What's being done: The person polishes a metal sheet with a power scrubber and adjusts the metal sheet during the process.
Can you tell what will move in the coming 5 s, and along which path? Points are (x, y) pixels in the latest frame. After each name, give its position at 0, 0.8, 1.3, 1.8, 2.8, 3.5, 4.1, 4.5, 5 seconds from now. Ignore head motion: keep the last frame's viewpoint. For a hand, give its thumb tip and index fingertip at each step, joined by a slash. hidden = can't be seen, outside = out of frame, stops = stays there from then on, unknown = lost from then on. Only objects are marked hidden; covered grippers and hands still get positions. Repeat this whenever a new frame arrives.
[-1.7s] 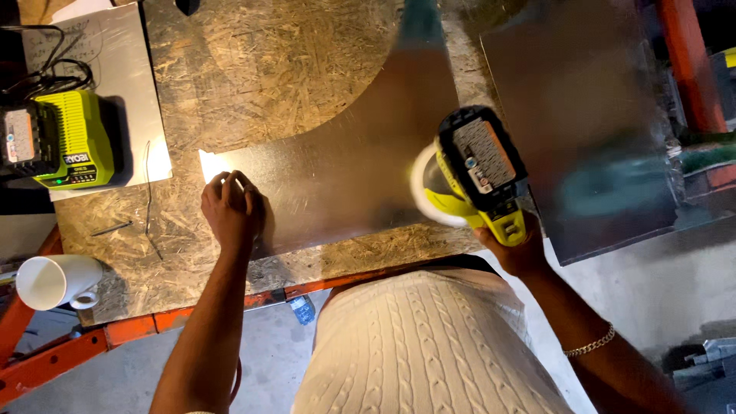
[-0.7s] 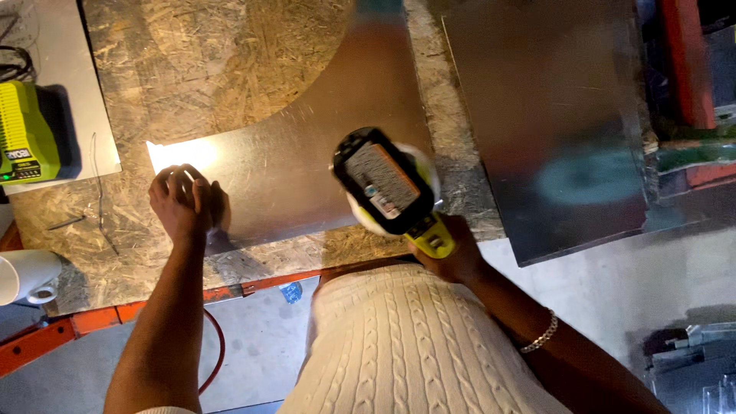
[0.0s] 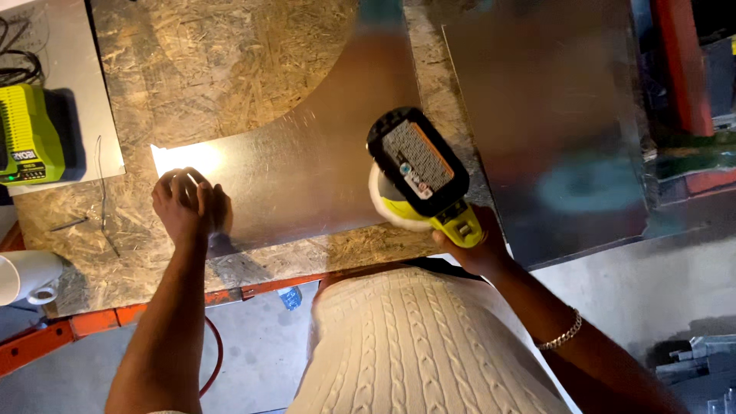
yellow-green cordless power scrubber: (421, 178) (368, 192) (417, 146) (390, 112) (402, 111) (360, 141) (398, 94) (349, 67) (351, 126)
right hand: (442, 233)/(442, 228) (404, 241)/(410, 235) (431, 207)/(439, 198) (404, 180)/(406, 170) (410, 174)/(423, 155) (387, 195)/(389, 187) (408, 154)/(419, 149) (372, 136)/(376, 119) (380, 186)/(385, 173)

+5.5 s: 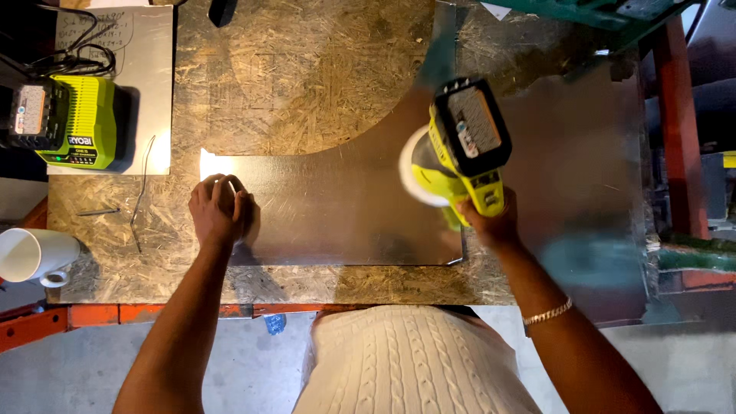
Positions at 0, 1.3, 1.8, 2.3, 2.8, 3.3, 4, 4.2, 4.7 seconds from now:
yellow-green cordless power scrubber: (460, 147) (460, 199) (442, 166) (433, 104) (411, 164) (435, 133) (402, 132) (423, 128) (418, 88)
left hand: (244, 193)/(229, 179) (242, 196)/(228, 180) (241, 194)/(226, 179) (242, 191)/(229, 175) (243, 211)/(226, 188) (234, 214)/(216, 189) (226, 212)/(211, 187) stops
right hand: (454, 203)/(465, 204) (459, 250)/(467, 255) (450, 219)/(462, 214) (426, 161)/(435, 158) (415, 220)/(425, 209) (427, 186)/(436, 184) (401, 184)/(405, 186) (417, 178)/(422, 180) (412, 143)/(418, 146)

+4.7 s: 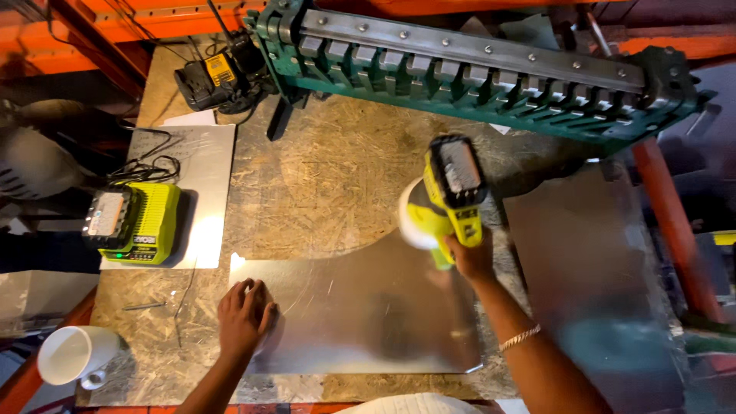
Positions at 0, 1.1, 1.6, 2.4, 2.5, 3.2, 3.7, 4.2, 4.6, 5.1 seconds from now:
yellow-green cordless power scrubber: (449, 192) (466, 206) (469, 187) (465, 213) (460, 224) (443, 209) (446, 188) (452, 207) (433, 182) (435, 202)
metal sheet with curved cutout: (375, 307) (368, 316) (372, 314) (371, 321) (366, 323) (355, 328) (349, 330) stops
left hand: (272, 305)/(259, 281) (263, 317)/(252, 292) (302, 353)/(294, 335) (286, 359)/(257, 334) (284, 360)/(255, 335) (335, 358)/(273, 325) (326, 376)/(269, 329) (324, 379)/(266, 332) (326, 381)/(266, 334) (326, 385)/(262, 339)
right hand: (446, 237)/(451, 240) (460, 250)/(464, 256) (468, 240)/(473, 242) (460, 262)/(479, 248) (453, 269)/(477, 258) (438, 255)/(443, 263) (440, 237)/(448, 233) (443, 253)/(447, 256) (429, 230)/(436, 232) (430, 246)/(437, 252)

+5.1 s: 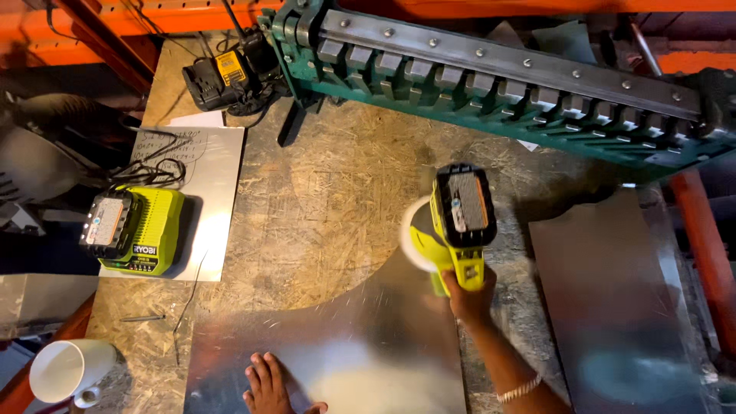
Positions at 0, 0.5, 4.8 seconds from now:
yellow-green cordless power scrubber: (455, 224) (467, 203) (443, 177)
left hand: (329, 407)/(265, 356) (272, 371)/(267, 351) unknown
right hand: (447, 271)/(455, 279) (452, 250)/(457, 252) (436, 226)/(442, 226)

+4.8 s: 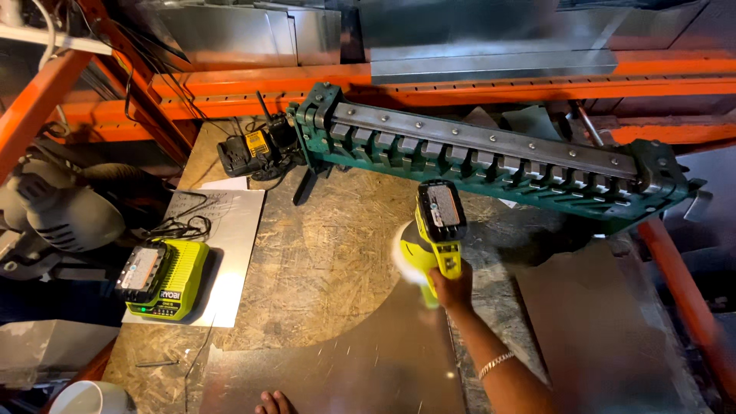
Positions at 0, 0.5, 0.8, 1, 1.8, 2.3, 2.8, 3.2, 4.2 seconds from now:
yellow-green cordless power scrubber: (435, 229) (438, 237) (443, 235) (444, 223) (421, 254) (414, 225) (419, 232) (421, 243) (429, 255)
metal sheet with curved cutout: (357, 382) (357, 382) (357, 382) (357, 382) (357, 382) (357, 382) (357, 382) (357, 382) (366, 370)
right hand: (431, 272)/(437, 273) (431, 280)/(438, 280) (437, 277)/(445, 276) (435, 265)/(443, 264) (422, 301)/(429, 302) (422, 265)/(428, 267) (422, 275)/(428, 280) (425, 287)/(432, 292) (433, 302)/(437, 302)

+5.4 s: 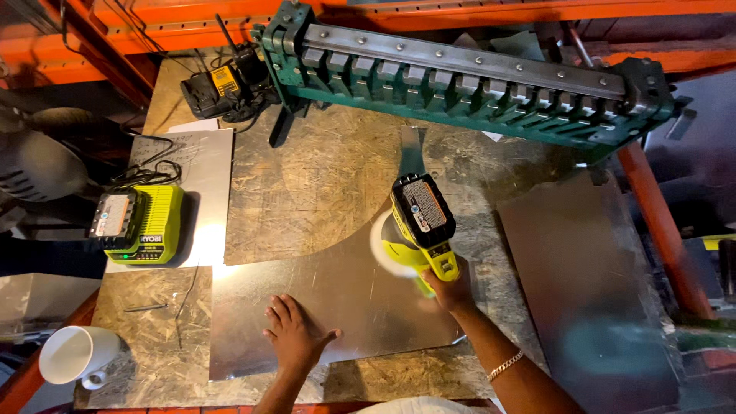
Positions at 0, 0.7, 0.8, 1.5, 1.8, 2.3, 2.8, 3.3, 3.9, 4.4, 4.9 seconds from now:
yellow-green cordless power scrubber: (417, 227) (399, 212) (398, 220) (417, 197) (413, 221) (428, 210) (390, 240) (429, 235) (428, 273) (430, 265) (425, 281)
left hand: (341, 334)/(283, 297) (342, 335)/(284, 297) (342, 336)/(284, 296) (340, 335)/(284, 296) (340, 333)/(283, 296) (341, 336)/(287, 296) (341, 338)/(287, 297) (346, 328)/(310, 285) (457, 254)/(446, 212) (461, 245)/(449, 212) (428, 280)/(411, 237)
right hand: (425, 272)/(431, 272) (407, 257)/(409, 257) (406, 265)/(413, 264) (420, 245)/(424, 246) (420, 267)/(426, 267) (428, 259)/(434, 257) (405, 287)/(406, 281) (439, 287)/(448, 281) (417, 307)/(431, 294) (422, 301)/(437, 287) (436, 334)/(440, 327)

